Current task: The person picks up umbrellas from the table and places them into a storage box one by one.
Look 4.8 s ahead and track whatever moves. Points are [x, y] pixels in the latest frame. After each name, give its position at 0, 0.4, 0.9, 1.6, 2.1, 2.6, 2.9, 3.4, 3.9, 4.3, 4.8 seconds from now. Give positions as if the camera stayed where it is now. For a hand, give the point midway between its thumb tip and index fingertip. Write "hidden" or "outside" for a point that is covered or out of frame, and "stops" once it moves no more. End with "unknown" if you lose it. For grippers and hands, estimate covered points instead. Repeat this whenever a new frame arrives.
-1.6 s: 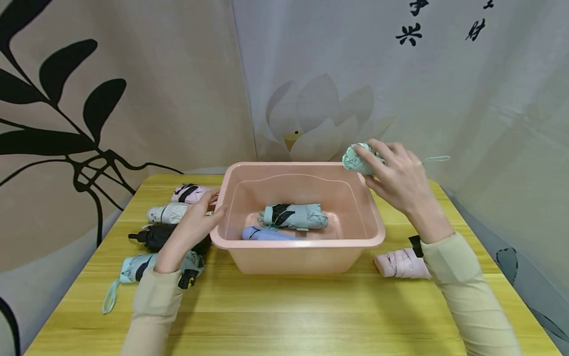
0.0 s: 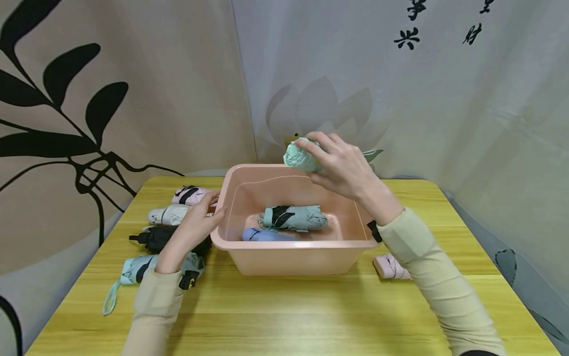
mint green folded umbrella: [315, 156] [304, 165] [297, 176] [300, 187] [302, 193] [294, 208] [296, 229] stops
right hand: [297, 160] [288, 166] [279, 178] [277, 188] [278, 193] [280, 191] [277, 193] [289, 184] [318, 181] [352, 196] [382, 234]

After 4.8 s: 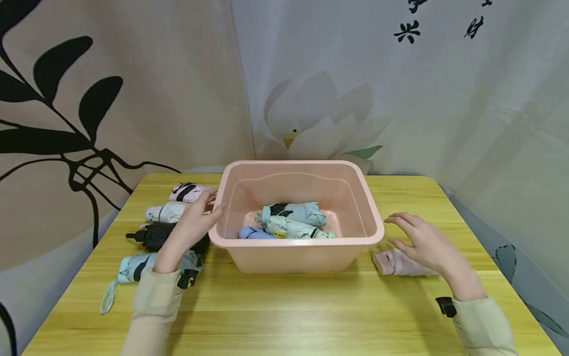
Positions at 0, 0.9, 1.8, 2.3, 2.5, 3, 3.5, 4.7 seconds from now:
pale pink folded umbrella: [408, 262] [409, 258] [408, 255] [406, 252] [405, 249] [410, 241] [421, 226] [426, 199]
right hand: [381, 231] [382, 263] [380, 258] [380, 255] [380, 253] [384, 244] [391, 226] [394, 200]

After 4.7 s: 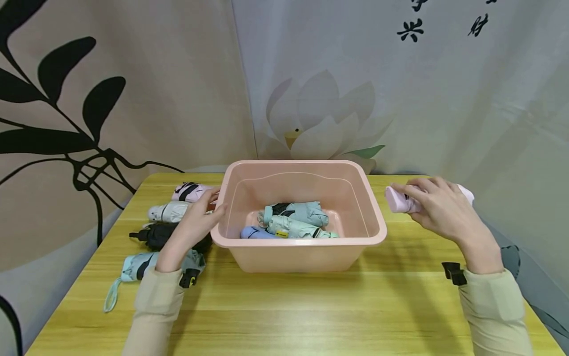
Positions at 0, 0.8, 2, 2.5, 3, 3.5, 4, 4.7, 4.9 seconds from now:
pale pink folded umbrella: [429, 199] [404, 181] [359, 161] [338, 158] [322, 159] [309, 164] [299, 175] [294, 184] [293, 185]
right hand: [397, 200] [374, 183] [329, 165] [309, 160] [295, 158] [280, 164] [267, 181] [265, 189] [266, 189]

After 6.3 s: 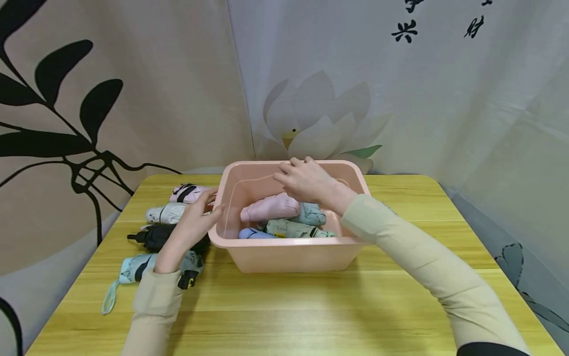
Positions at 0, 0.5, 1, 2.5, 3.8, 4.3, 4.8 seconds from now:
light blue folded umbrella with black band: [153, 267] [153, 267] [153, 267] [153, 267] [164, 267] stops
right hand: [276, 182] [298, 167] [333, 170] [356, 185] stops

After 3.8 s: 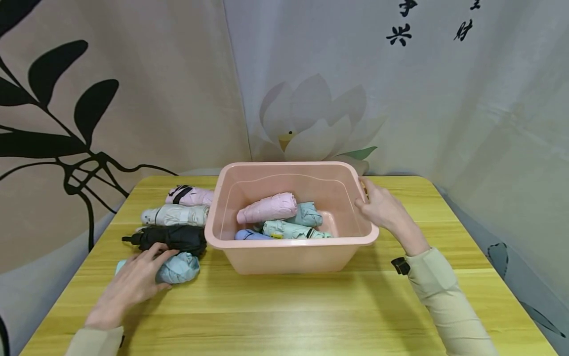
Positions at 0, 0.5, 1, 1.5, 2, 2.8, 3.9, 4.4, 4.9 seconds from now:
light blue folded umbrella with black band: [159, 269] [160, 268] [160, 268] [161, 263] [159, 244] [156, 217] [191, 185] [220, 174] [242, 171]
left hand: [171, 268] [170, 268] [170, 268] [170, 264] [173, 245] [169, 221] [200, 189] [228, 179] [254, 177]

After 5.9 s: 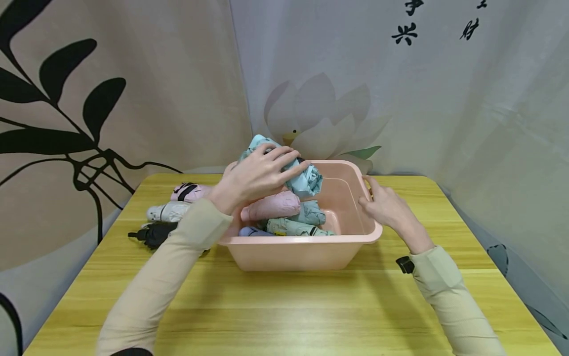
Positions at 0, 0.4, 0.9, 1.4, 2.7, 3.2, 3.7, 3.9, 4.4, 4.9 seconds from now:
light blue folded umbrella with black band: [283, 167] [294, 169] [301, 179] [303, 184] [305, 225] stops
left hand: [294, 170] [304, 171] [308, 182] [309, 190] [306, 192] [299, 188] [266, 181] [245, 183] [205, 199] [186, 225]

